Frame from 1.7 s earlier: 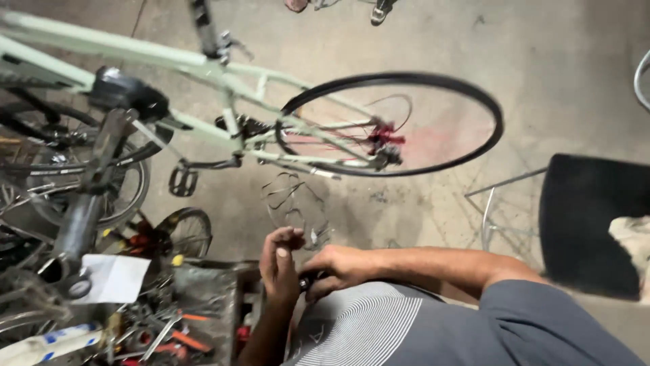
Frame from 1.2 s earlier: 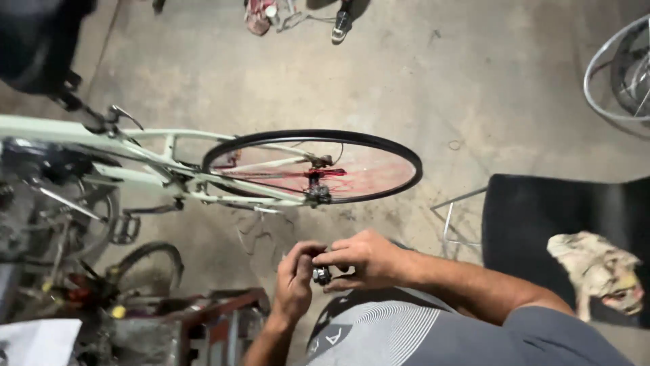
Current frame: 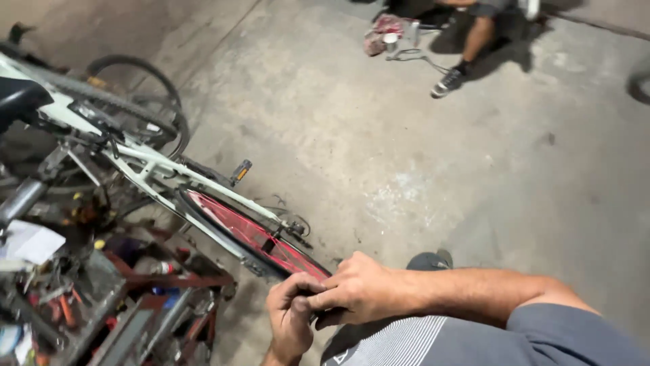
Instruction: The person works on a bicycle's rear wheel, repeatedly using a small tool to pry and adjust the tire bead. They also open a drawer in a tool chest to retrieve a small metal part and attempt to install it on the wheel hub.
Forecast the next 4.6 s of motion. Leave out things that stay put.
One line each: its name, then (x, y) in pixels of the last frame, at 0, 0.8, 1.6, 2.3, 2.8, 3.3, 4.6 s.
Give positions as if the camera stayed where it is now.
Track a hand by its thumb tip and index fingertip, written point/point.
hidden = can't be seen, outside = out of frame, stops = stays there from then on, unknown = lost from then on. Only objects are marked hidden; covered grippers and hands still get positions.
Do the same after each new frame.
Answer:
dark metal socket tool: (309, 308) (440, 93) (368, 19) (381, 170) (315, 336) (283, 355) (178, 201)
small metal spoke wrench: hidden hidden hidden (390, 88) (359, 158) (283, 209) (368, 259)
left hand: (300, 299)/(321, 294) (441, 66)/(436, 83) (369, 38)/(357, 45) (371, 153)/(363, 167) (303, 333)/(305, 349) (279, 339)/(275, 364) (180, 209)/(168, 187)
right hand: (317, 327)/(299, 304) (432, 106)/(440, 98) outside (399, 102)/(397, 102) (363, 175)/(365, 173) (281, 226)/(287, 226) (354, 262)/(358, 263)

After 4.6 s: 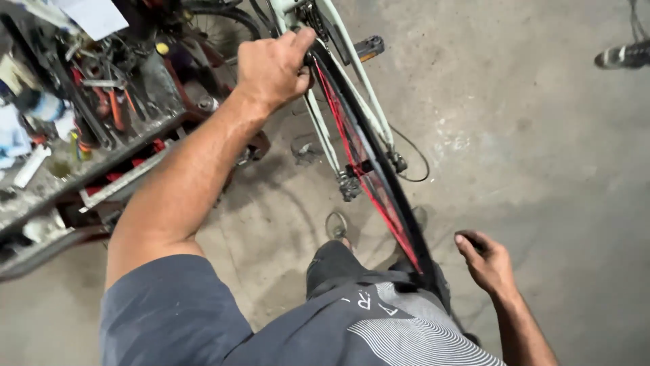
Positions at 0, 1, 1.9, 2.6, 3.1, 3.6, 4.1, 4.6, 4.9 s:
dark metal socket tool: (308, 61) (313, 29) (321, 34) (263, 149) (190, 163) (110, 188) (16, 194) (27, 167) (16, 167)
small metal spoke wrench: (474, 244) (456, 188) (436, 175) hidden hidden (154, 117) (70, 132) (36, 172) (59, 162)
left hand: (302, 71)/(308, 34) (330, 39)/(319, 32) (328, 40)/(322, 34) (278, 155)/(276, 143) (197, 169)/(196, 155) (120, 188)/(113, 184) (19, 192)/(19, 188) (21, 173)/(36, 152) (13, 166)/(31, 156)
right hand: (457, 239)/(456, 238) (437, 177)/(435, 174) (419, 166)/(416, 165) (467, 151)/(468, 149) (418, 124)/(414, 129) (145, 126)/(146, 124) (64, 142)/(67, 137) (31, 187)/(33, 166) (54, 170)/(56, 152)

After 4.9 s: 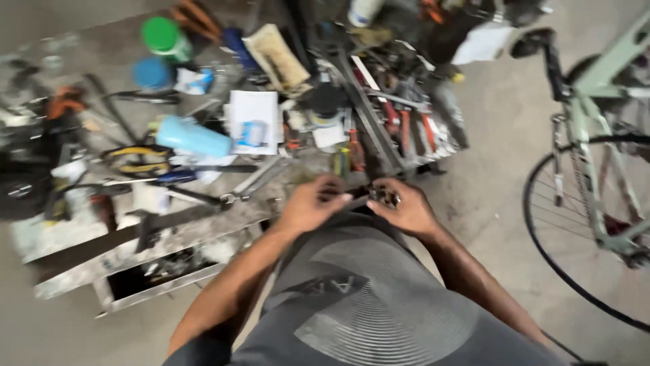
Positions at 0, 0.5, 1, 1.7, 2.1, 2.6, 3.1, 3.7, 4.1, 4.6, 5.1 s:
dark metal socket tool: (330, 193) (315, 239) hidden hidden hidden hidden hidden hidden hidden hidden hidden
small metal spoke wrench: (385, 196) (449, 124) hidden hidden hidden hidden hidden outside outside (232, 361) (271, 293)
metal drawer of sockets and plastic bags: (173, 269) (173, 269) (190, 263) (197, 267) (205, 271) (207, 271) (212, 264) stops
short black metal tool: hidden hidden hidden hidden hidden hidden hidden (192, 294) (176, 306) (186, 323) (204, 337)
left hand: (349, 197)/(342, 181) (328, 238)/(319, 230) (241, 253)/(230, 251) (239, 287)/(234, 285) (250, 302)/(233, 303) (246, 309)/(239, 304) (181, 297)/(175, 291) (198, 303)/(194, 300) (180, 306)/(164, 295) (195, 325)/(193, 321) (203, 322)/(210, 330)
right hand: (371, 204)/(375, 182) (435, 127)/(447, 116) (461, 154)/(466, 151) (428, 300)/(430, 290) outside outside outside outside outside outside (250, 289)/(251, 285)

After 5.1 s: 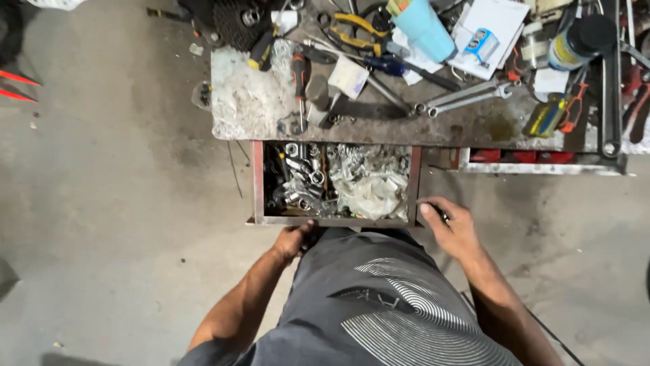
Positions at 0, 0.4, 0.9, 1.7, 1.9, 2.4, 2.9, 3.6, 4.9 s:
small metal spoke wrench: (443, 216) (422, 147) (420, 134) (432, 151) (447, 174) (482, 230) (561, 311) outside hidden
short black metal tool: (308, 236) (290, 230) (269, 189) outside outside outside outside outside outside
left hand: (314, 223)/(310, 233) (300, 224)/(295, 224) (283, 180)/(279, 178) outside outside outside (632, 144)/outside outside outside
right hand: (422, 204)/(419, 201) (407, 146)/(407, 145) (404, 135)/(401, 133) (414, 144)/(418, 137) (425, 161)/(426, 156) (477, 226)/(474, 222) (561, 307)/(553, 301) outside outside

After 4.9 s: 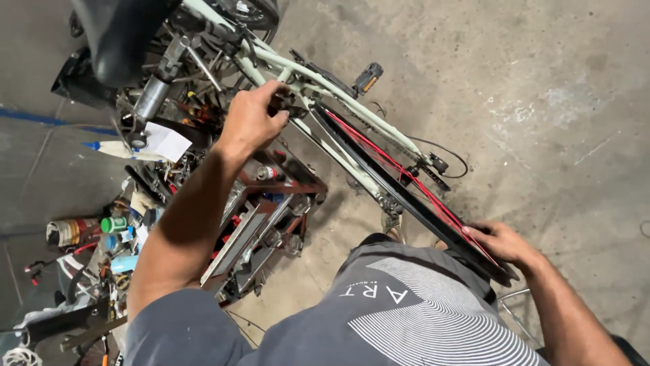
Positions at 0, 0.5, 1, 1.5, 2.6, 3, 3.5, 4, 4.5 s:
short black metal tool: (284, 102) (280, 105) (277, 103) (281, 101) (297, 88) (296, 82) (287, 83) (287, 100) (290, 98)
left hand: (285, 113)/(288, 90) (286, 114)/(284, 90) (284, 117)/(285, 96) (288, 116)/(287, 96) (305, 92)/(307, 76) (303, 92)/(304, 72) (295, 89)/(294, 68) (293, 111)/(293, 94) (289, 111)/(293, 90)
right hand: (466, 229)/(465, 227) (472, 218)/(473, 214) (470, 214)/(467, 223) (502, 194)/(494, 207) (513, 217)/(508, 227) (518, 222)/(513, 231) (519, 223)/(514, 232) (525, 219)/(519, 227) (532, 222)/(525, 228)

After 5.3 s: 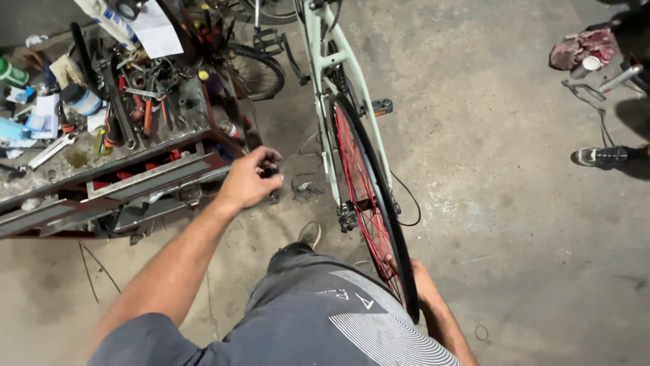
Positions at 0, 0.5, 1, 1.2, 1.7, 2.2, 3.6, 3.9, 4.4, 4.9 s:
black bicycle wheel with red spokes: (371, 205) (397, 207) (400, 204) (377, 198) (377, 198) (377, 198) (387, 199) (387, 207) (377, 218) (388, 232)
small metal spoke wrench: hidden hidden hidden hidden (320, 243) (345, 281) (286, 233) (295, 251) (308, 286) (354, 227)
left hand: (280, 179)/(280, 161) (267, 175)/(265, 158) (161, 120)/(159, 120) (188, 115)/(178, 111) (333, 266)/(337, 261) (346, 277)/(347, 282) (293, 228)/(295, 234) (304, 242)/(304, 248) (317, 287)/(312, 284) (367, 237)/(359, 227)
right hand: (388, 256)/(391, 274) (405, 248)/(395, 262) (493, 287)/(500, 285) (447, 270)/(463, 262) (322, 264)/(315, 231) (425, 278)/(427, 261) (394, 246)/(391, 259) (393, 259)/(386, 261) (398, 275)/(394, 261) (399, 205)/(405, 172)

